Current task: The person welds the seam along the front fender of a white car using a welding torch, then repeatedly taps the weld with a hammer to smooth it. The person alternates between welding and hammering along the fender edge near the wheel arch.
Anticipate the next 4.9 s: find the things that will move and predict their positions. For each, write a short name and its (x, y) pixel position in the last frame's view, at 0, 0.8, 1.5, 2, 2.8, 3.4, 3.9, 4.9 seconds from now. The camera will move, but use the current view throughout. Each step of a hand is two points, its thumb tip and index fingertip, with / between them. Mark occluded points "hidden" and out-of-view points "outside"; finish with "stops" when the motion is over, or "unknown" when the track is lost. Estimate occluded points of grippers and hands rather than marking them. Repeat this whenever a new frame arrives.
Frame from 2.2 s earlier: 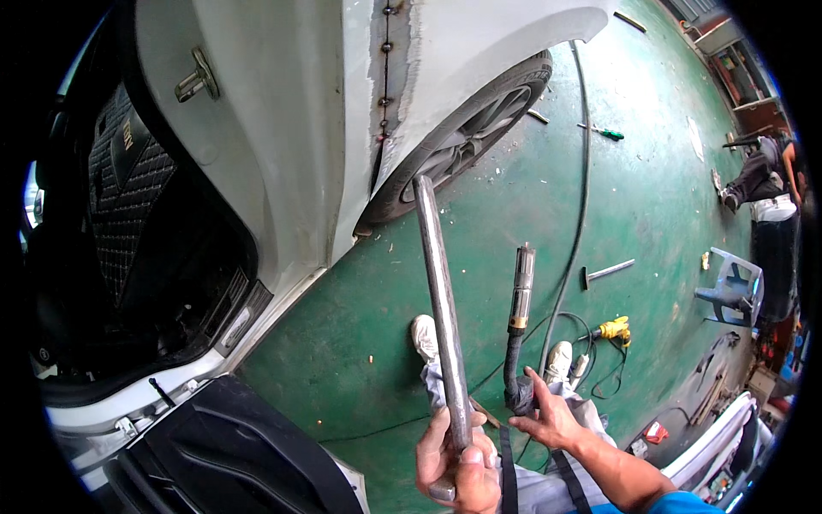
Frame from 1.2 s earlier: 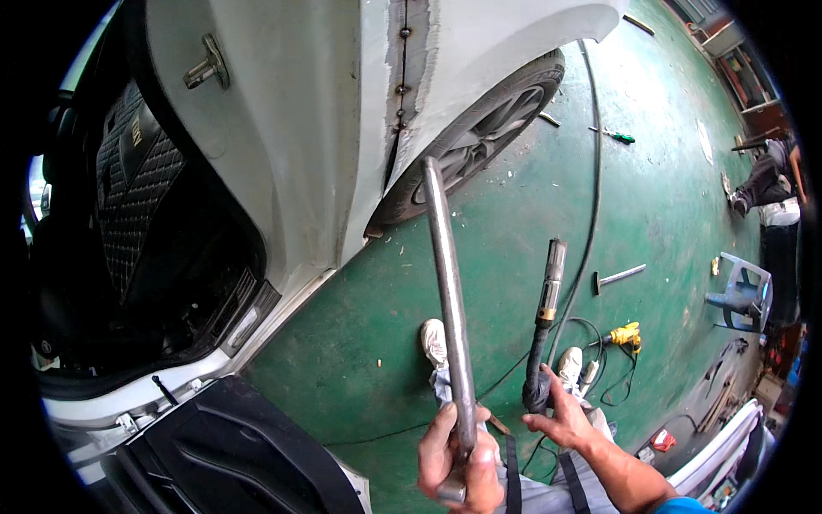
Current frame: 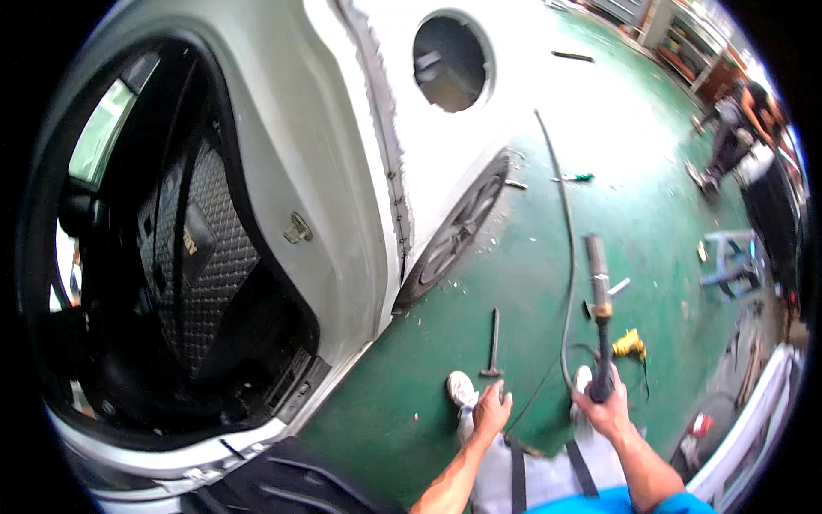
welding torch: (602, 326) (443, 368) (405, 348) (401, 343) (400, 339) (397, 339) (396, 338) (399, 349)
left hand: (510, 395)/(501, 382) (511, 404)/(487, 409) (448, 394)/(427, 393) (443, 391)/(421, 390) (441, 391)/(418, 389) (440, 389)/(416, 389) (438, 390)/(418, 388) (439, 401)/(420, 398)
right hand: (575, 403)/(599, 358) (469, 441)/(486, 416) (404, 424)/(426, 408) (402, 419)/(422, 407) (400, 418)/(422, 406) (398, 417)/(420, 404) (401, 418)/(421, 405) (404, 423)/(430, 402)

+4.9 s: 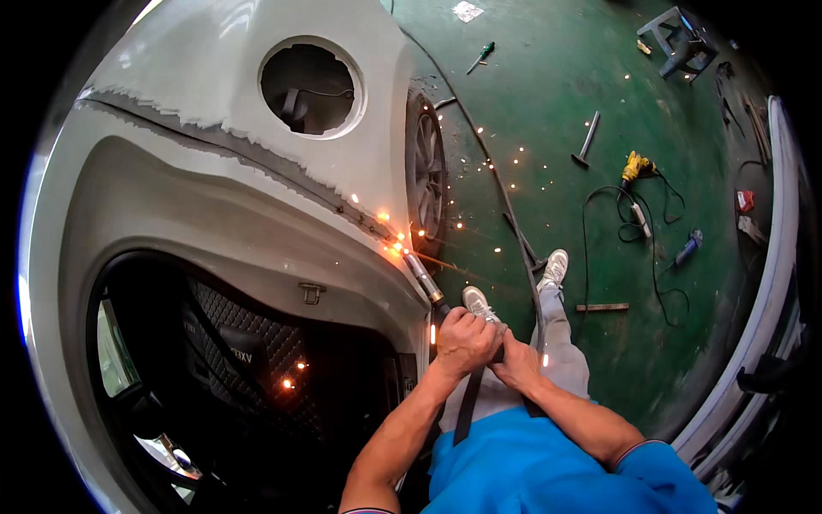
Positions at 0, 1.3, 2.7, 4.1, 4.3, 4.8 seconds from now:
steel-handled hammer: (523, 242) (523, 242) (523, 242) (435, 287) (432, 287) (427, 281)
welding torch: (444, 310) (544, 199) (505, 231) stops
left hand: (500, 328)/(485, 336) (369, 292)/(343, 305) (364, 294)/(340, 302) (364, 287)/(342, 297) stops
right hand: (490, 360)/(497, 330) (586, 223)/(584, 199) (524, 239)/(519, 237) (420, 221)/(410, 208) (414, 222)/(413, 210) (413, 226)/(419, 214)

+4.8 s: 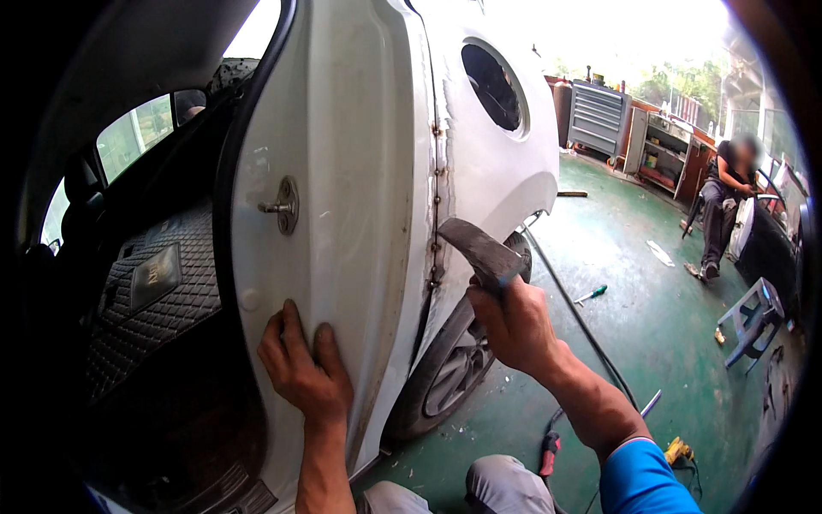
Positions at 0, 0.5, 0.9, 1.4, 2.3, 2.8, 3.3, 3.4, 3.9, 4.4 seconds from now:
steel-handled hammer: (488, 272) (503, 317) (499, 340) (471, 334) (468, 332) (478, 351) (462, 350) (457, 348) stops
right hand: (472, 294)/(492, 285) (489, 337)/(483, 324) (476, 355)/(467, 344) (455, 350)/(451, 346) (445, 351)/(459, 346) (449, 371)/(453, 350) (439, 368)/(453, 358) (439, 366)/(453, 356) (433, 371)/(448, 359) (436, 377)/(450, 367)

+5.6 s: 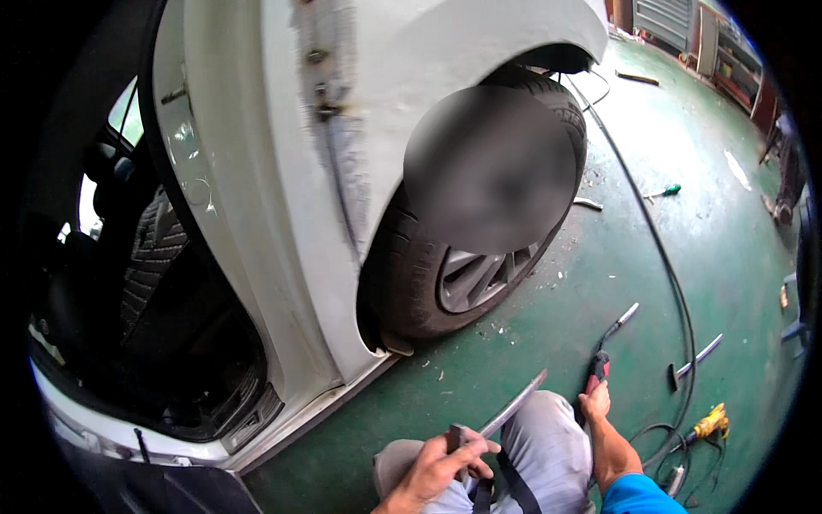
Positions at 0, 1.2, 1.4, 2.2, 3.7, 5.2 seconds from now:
steel-handled hammer: (496, 421) (541, 410) (530, 401) (516, 380) (515, 361) (525, 352)
welding torch: (601, 355) (750, 289) (749, 284) (734, 294) (584, 296) (579, 302)
right hand: (581, 396)/(603, 385) (750, 409)/(737, 368) (749, 402)/(741, 374) (738, 412)/(736, 403) (650, 447)/(642, 395) (613, 496)/(620, 450)

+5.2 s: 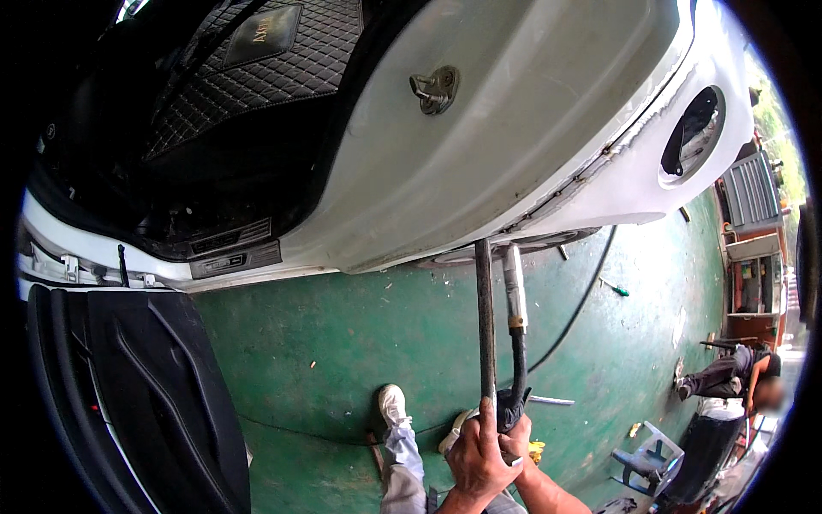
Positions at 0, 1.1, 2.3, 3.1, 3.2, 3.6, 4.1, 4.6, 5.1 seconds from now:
steel-handled hammer: (487, 344) (485, 344) (484, 352) (480, 349) (477, 349) (473, 363) (474, 355) (475, 345) (479, 345)
welding torch: (518, 344) (506, 340) (503, 346) (528, 384) (528, 387) (518, 397) (519, 397) (521, 385) (505, 340)
left hand: (510, 439)/(485, 399) (505, 436)/(484, 398) (502, 436)/(479, 399) (497, 436)/(476, 399) (494, 437)/(472, 399) (491, 442)/(467, 405) (493, 437)/(468, 399) (496, 429)/(474, 393) (507, 427)/(481, 394)
right hand: (477, 423)/(488, 406) (468, 421)/(483, 411) (469, 427)/(476, 407) (479, 443)/(491, 418) (476, 444)/(489, 421) (466, 457)/(484, 433) (468, 457)/(485, 432) (475, 449)/(489, 425) (486, 422)/(491, 392)

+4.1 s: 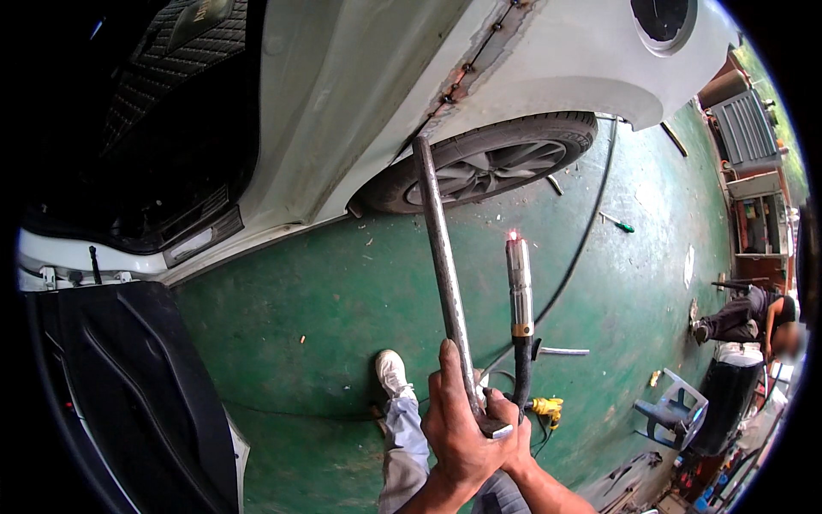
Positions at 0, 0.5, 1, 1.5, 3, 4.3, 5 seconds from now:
steel-handled hammer: (447, 285) (449, 274) (454, 272) (458, 268) (453, 270) (453, 267) (448, 265)
welding torch: (523, 344) (523, 329) (495, 272) (497, 262) (501, 268) (488, 272) (483, 272)
left hand: (488, 399)/(444, 346) (493, 387)/(454, 338) (506, 384)/(462, 339) (518, 375)/(468, 337) (503, 386)/(458, 342) (501, 389)/(461, 344) (501, 383)/(453, 337)
right hand: (467, 426)/(486, 393) (475, 416)/(490, 383) (482, 379)/(486, 341) (485, 371)/(492, 345) (476, 379)/(479, 349) (458, 376)/(469, 353) (453, 376)/(469, 363)

